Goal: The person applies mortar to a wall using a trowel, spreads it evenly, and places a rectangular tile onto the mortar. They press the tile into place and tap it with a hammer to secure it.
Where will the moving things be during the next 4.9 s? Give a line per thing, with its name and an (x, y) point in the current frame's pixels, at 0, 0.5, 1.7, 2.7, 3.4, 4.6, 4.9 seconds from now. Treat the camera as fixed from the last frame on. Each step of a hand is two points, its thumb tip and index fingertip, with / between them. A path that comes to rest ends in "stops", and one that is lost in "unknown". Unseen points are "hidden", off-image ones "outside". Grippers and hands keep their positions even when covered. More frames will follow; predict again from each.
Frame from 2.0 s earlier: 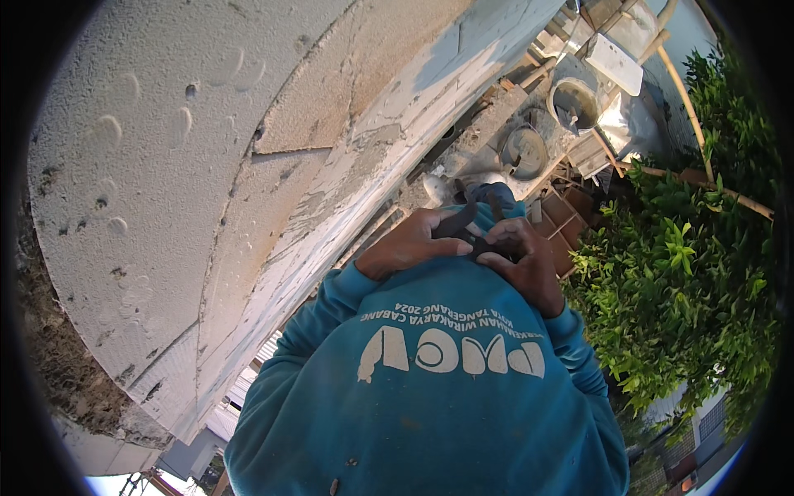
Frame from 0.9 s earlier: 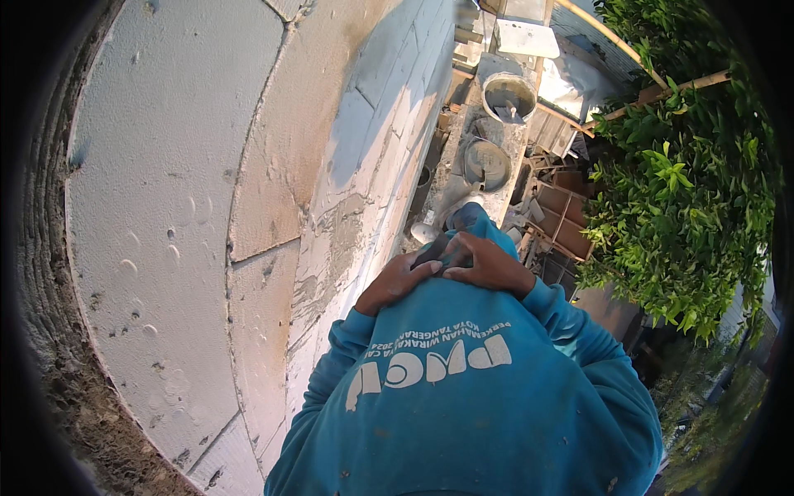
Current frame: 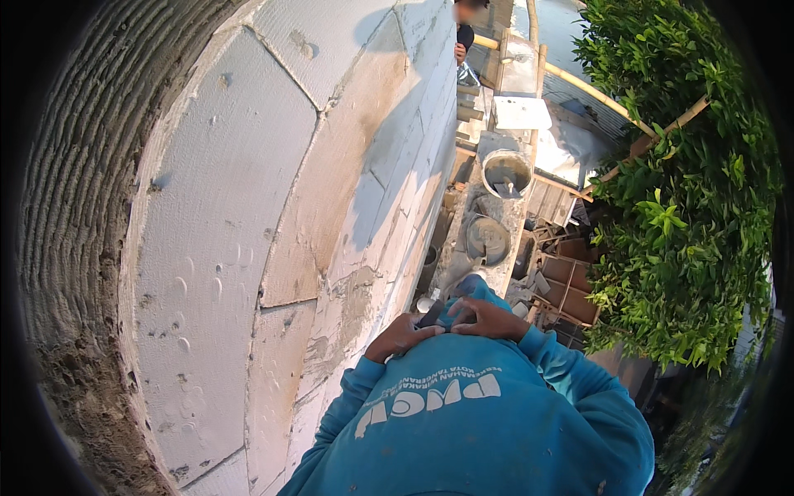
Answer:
left hand: (443, 330)/(438, 325) (407, 308)/(394, 286) (172, 320)/(141, 309) (151, 334)/(137, 314) (134, 358)/(127, 346) (126, 325)/(120, 322) (129, 316)/(121, 317)
right hand: (456, 332)/(453, 315) (474, 330)/(474, 321) (416, 305)/(415, 295) (432, 287)/(434, 278) (508, 326)/(510, 330) (490, 325)/(490, 325) (485, 321)/(485, 322)

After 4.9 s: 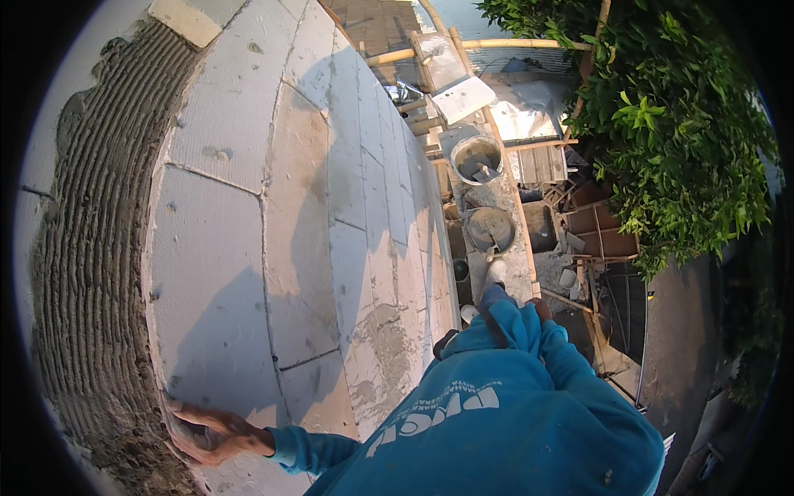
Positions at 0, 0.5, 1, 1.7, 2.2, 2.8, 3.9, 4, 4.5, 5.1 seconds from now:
left hand: (173, 400)/(169, 406) (165, 393)/(162, 400) (163, 398)/(158, 400) (163, 394)/(158, 404) (175, 389)/(170, 391) (196, 394)/(176, 386) (181, 399)/(175, 390) (179, 399)/(172, 389) (173, 401)/(170, 399) (168, 426)/(166, 424)
right hand: (523, 303)/(524, 304) (526, 308)/(530, 308) (519, 322)/(523, 321) (520, 319)/(526, 319) (537, 306)/(539, 304) (520, 285)/(522, 283) (525, 291)/(525, 292) (527, 292)/(528, 292) (526, 300)/(527, 298) (528, 299)/(528, 300)

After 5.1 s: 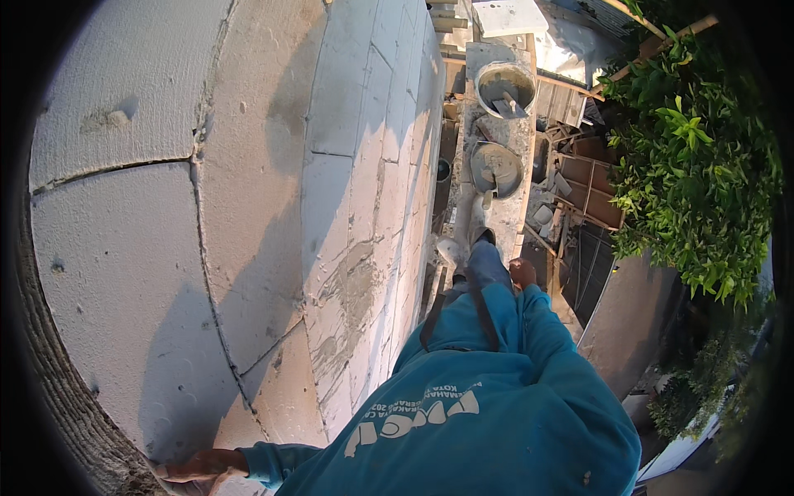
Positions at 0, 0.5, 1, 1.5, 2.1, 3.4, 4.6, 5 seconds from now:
pointed masonry trowel with wooden handle: (493, 179) (493, 179) (497, 184) (490, 179) (514, 197) hidden hidden (56, 129)
left hand: (156, 468)/(149, 454) (152, 415)/(148, 402) (151, 390)/(148, 380) (148, 382)/(146, 371) (158, 452)/(151, 437) (162, 468)/(148, 442) (159, 449)/(154, 443) (158, 443)/(153, 437)
right hand: (510, 264)/(509, 262) (482, 210)/(492, 214) (495, 209)/(500, 213) (490, 206)/(496, 207) (511, 235)/(514, 234) outside unknown

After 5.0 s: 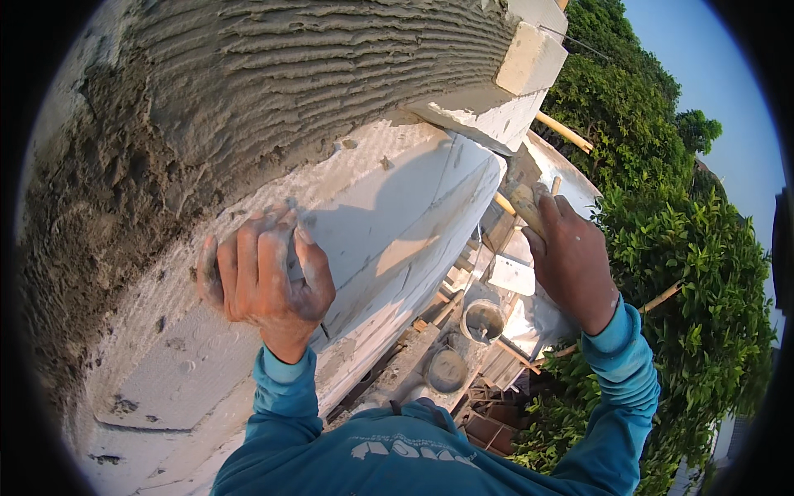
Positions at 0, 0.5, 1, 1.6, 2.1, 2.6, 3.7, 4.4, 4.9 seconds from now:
pointed masonry trowel with wooden handle: (484, 144) (468, 190) (394, 191) (467, 206) (392, 191) (453, 213) (534, 120) (484, 330) (461, 396)
left hand: (294, 230)/(288, 224) (283, 230)/(278, 220) (273, 224)/(263, 215) (283, 236)/(283, 226) (287, 232)/(286, 219) (288, 240)/(289, 220) (276, 233)/(274, 222) (254, 229)/(234, 209) (324, 194)/(291, 182)
right hand: (531, 237)/(539, 200) (508, 290)/(522, 247) (453, 261)/(406, 277) (523, 300)/(531, 253) (440, 253)/(441, 223) (533, 247)/(522, 223) (546, 189)/(554, 168) (480, 367)/(496, 358) (451, 409)/(455, 411)

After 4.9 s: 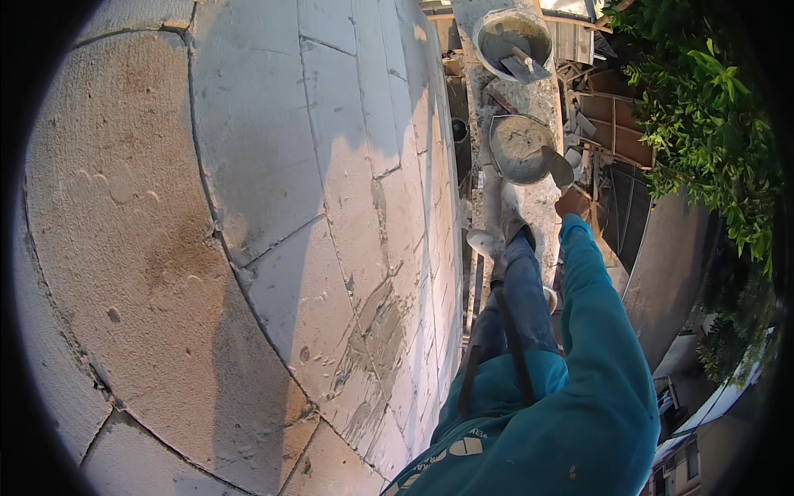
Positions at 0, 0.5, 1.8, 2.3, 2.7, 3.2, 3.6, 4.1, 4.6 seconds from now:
pointed masonry trowel with wooden handle: (560, 170) (534, 179) hidden hidden hidden hidden outside outside outside
right hand: (559, 199)/(565, 195) (537, 209)/(547, 204) unknown

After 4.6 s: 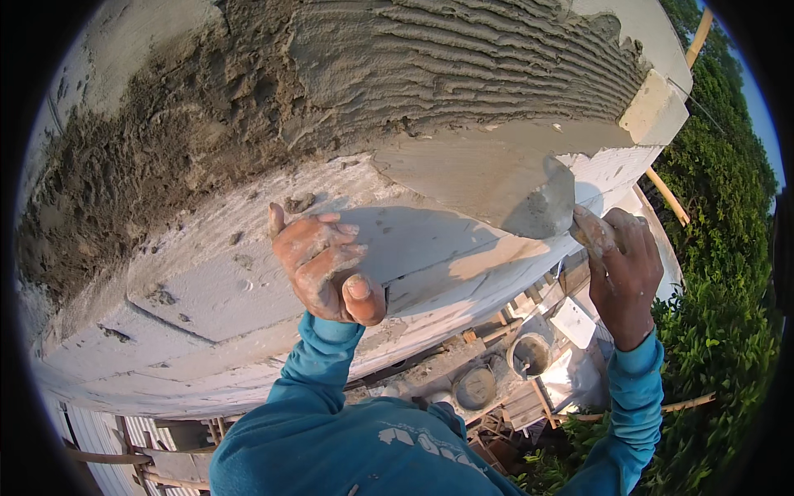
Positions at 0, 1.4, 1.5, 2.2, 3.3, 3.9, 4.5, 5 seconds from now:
pointed masonry trowel with wooden handle: (515, 192) (577, 245) (586, 243) (502, 385) (636, 318) (592, 346) (516, 383) (496, 396)
white cut concrete block: hidden (644, 289) (644, 289) (644, 289) (597, 308) (586, 316) (548, 349) (536, 368)
left hand: (371, 290)/(359, 254) (338, 263)/(340, 238) (337, 265)/(339, 239) (358, 209)/(343, 162) (568, 322)/(558, 334) (562, 310)/(567, 315) (489, 349)/(496, 355) (477, 370)/(467, 382)
right hand: (600, 250)/(594, 219) (573, 305)/(591, 288) (574, 305)/(593, 288) (472, 408)/(484, 410) (611, 307)/(620, 324) (587, 338)/(579, 339) (515, 380)/(506, 377) (496, 401)/(477, 405)

